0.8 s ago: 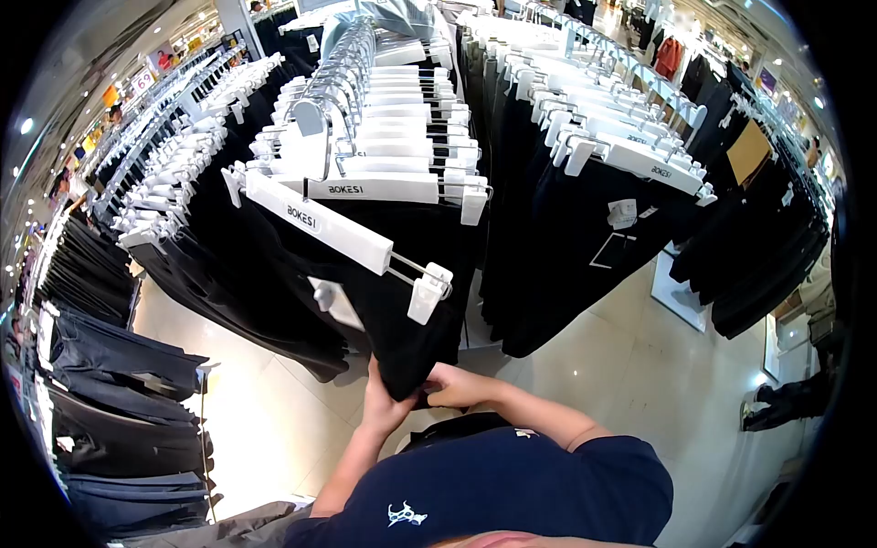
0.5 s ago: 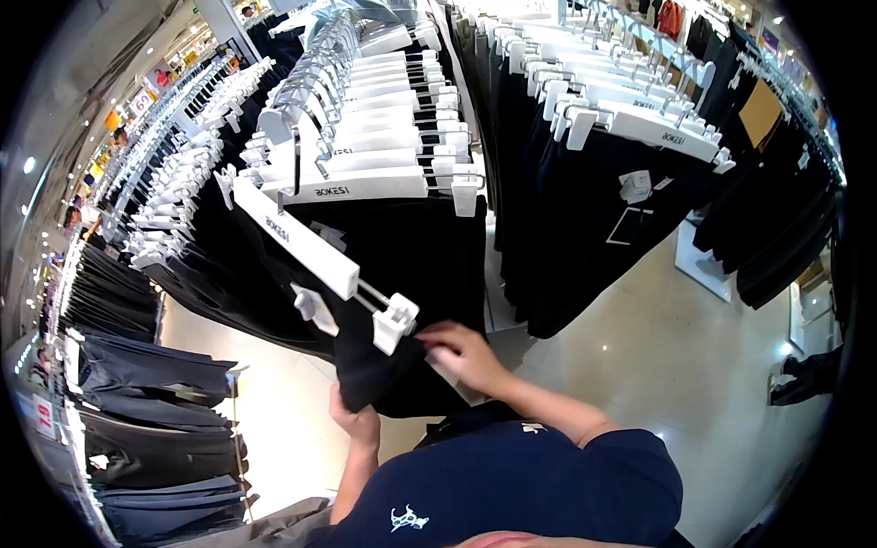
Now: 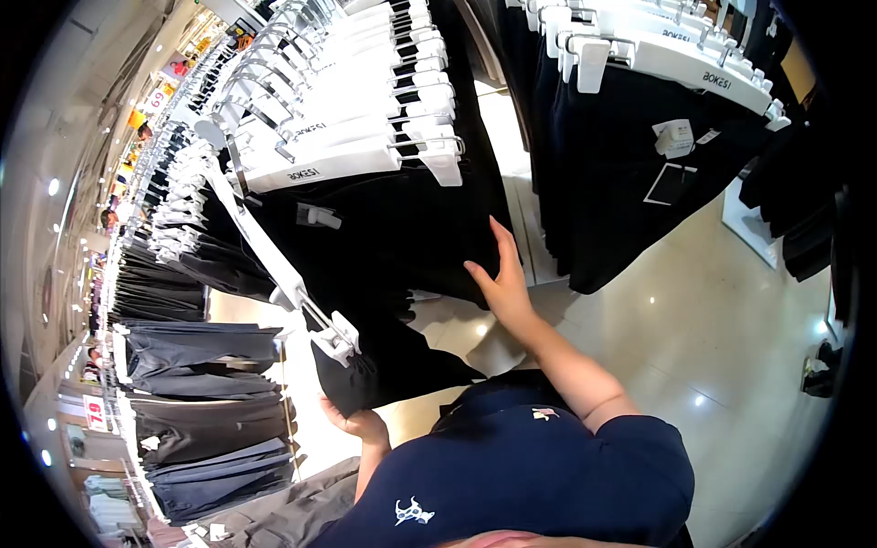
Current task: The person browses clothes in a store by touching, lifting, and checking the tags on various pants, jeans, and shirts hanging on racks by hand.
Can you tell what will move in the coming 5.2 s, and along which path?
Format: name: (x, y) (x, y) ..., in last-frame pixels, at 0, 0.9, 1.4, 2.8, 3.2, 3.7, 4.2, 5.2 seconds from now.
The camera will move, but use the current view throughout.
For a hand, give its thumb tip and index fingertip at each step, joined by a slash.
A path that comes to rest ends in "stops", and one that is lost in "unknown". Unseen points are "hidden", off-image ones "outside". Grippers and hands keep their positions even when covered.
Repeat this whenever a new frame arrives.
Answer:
black pants on white clip hanger: (349, 363) (350, 287) (327, 271) (357, 261) stops
black pants with tags on white hanger: (633, 175) (633, 175) (633, 175) (639, 175) (637, 188) (628, 198) (627, 212) (662, 223)
left hand: (346, 396)/(323, 377) (416, 344)/(404, 328) (442, 339)/(405, 308) (577, 219)/(558, 168) (578, 189)/(573, 178) (560, 224)/(553, 217) (546, 229)/(543, 238) (595, 329)/(593, 316)
right hand: (471, 263)/(492, 220) (477, 255)/(498, 212) (453, 282)/(449, 264) (752, 141)/(752, 128) (707, 185)/(704, 169) (680, 224)/(678, 210) (685, 232)/(683, 228) (579, 317)/(623, 292)

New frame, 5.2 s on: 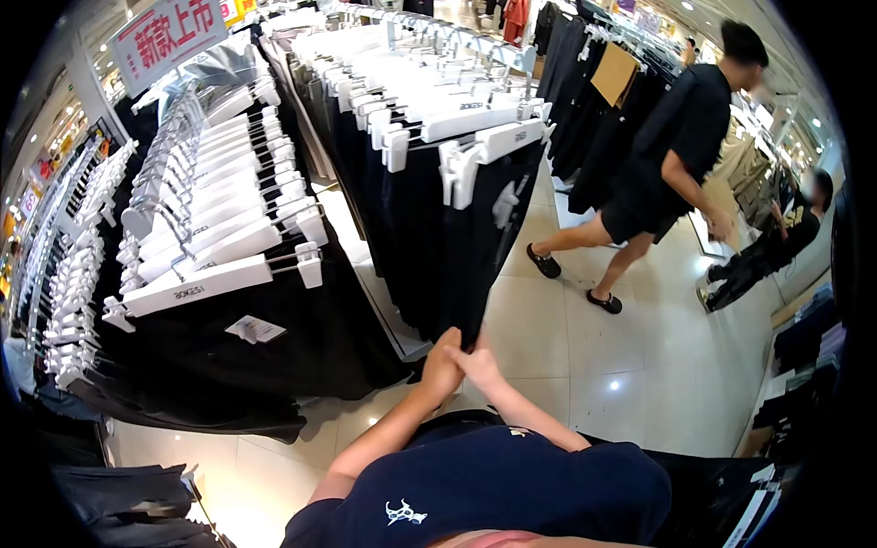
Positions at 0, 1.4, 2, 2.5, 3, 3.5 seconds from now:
black pants with tags on white hanger: (486, 247) (523, 284) (517, 267) (551, 267) (536, 256) (473, 222)
dark navy pants on white hanger: (422, 226) (460, 243) (483, 287) (528, 293) (510, 283) hidden
left hand: (467, 351)/(461, 341) (461, 308)/(452, 313) (497, 358)/(504, 326) (414, 256)/(393, 241) (410, 261)/(410, 261) (428, 288)/(431, 268)
right hand: (450, 346)/(478, 314) (552, 311)/(554, 302) (526, 301)/(524, 292) (567, 295)/(565, 286) (544, 299)/(543, 289) (435, 331)/(438, 284)

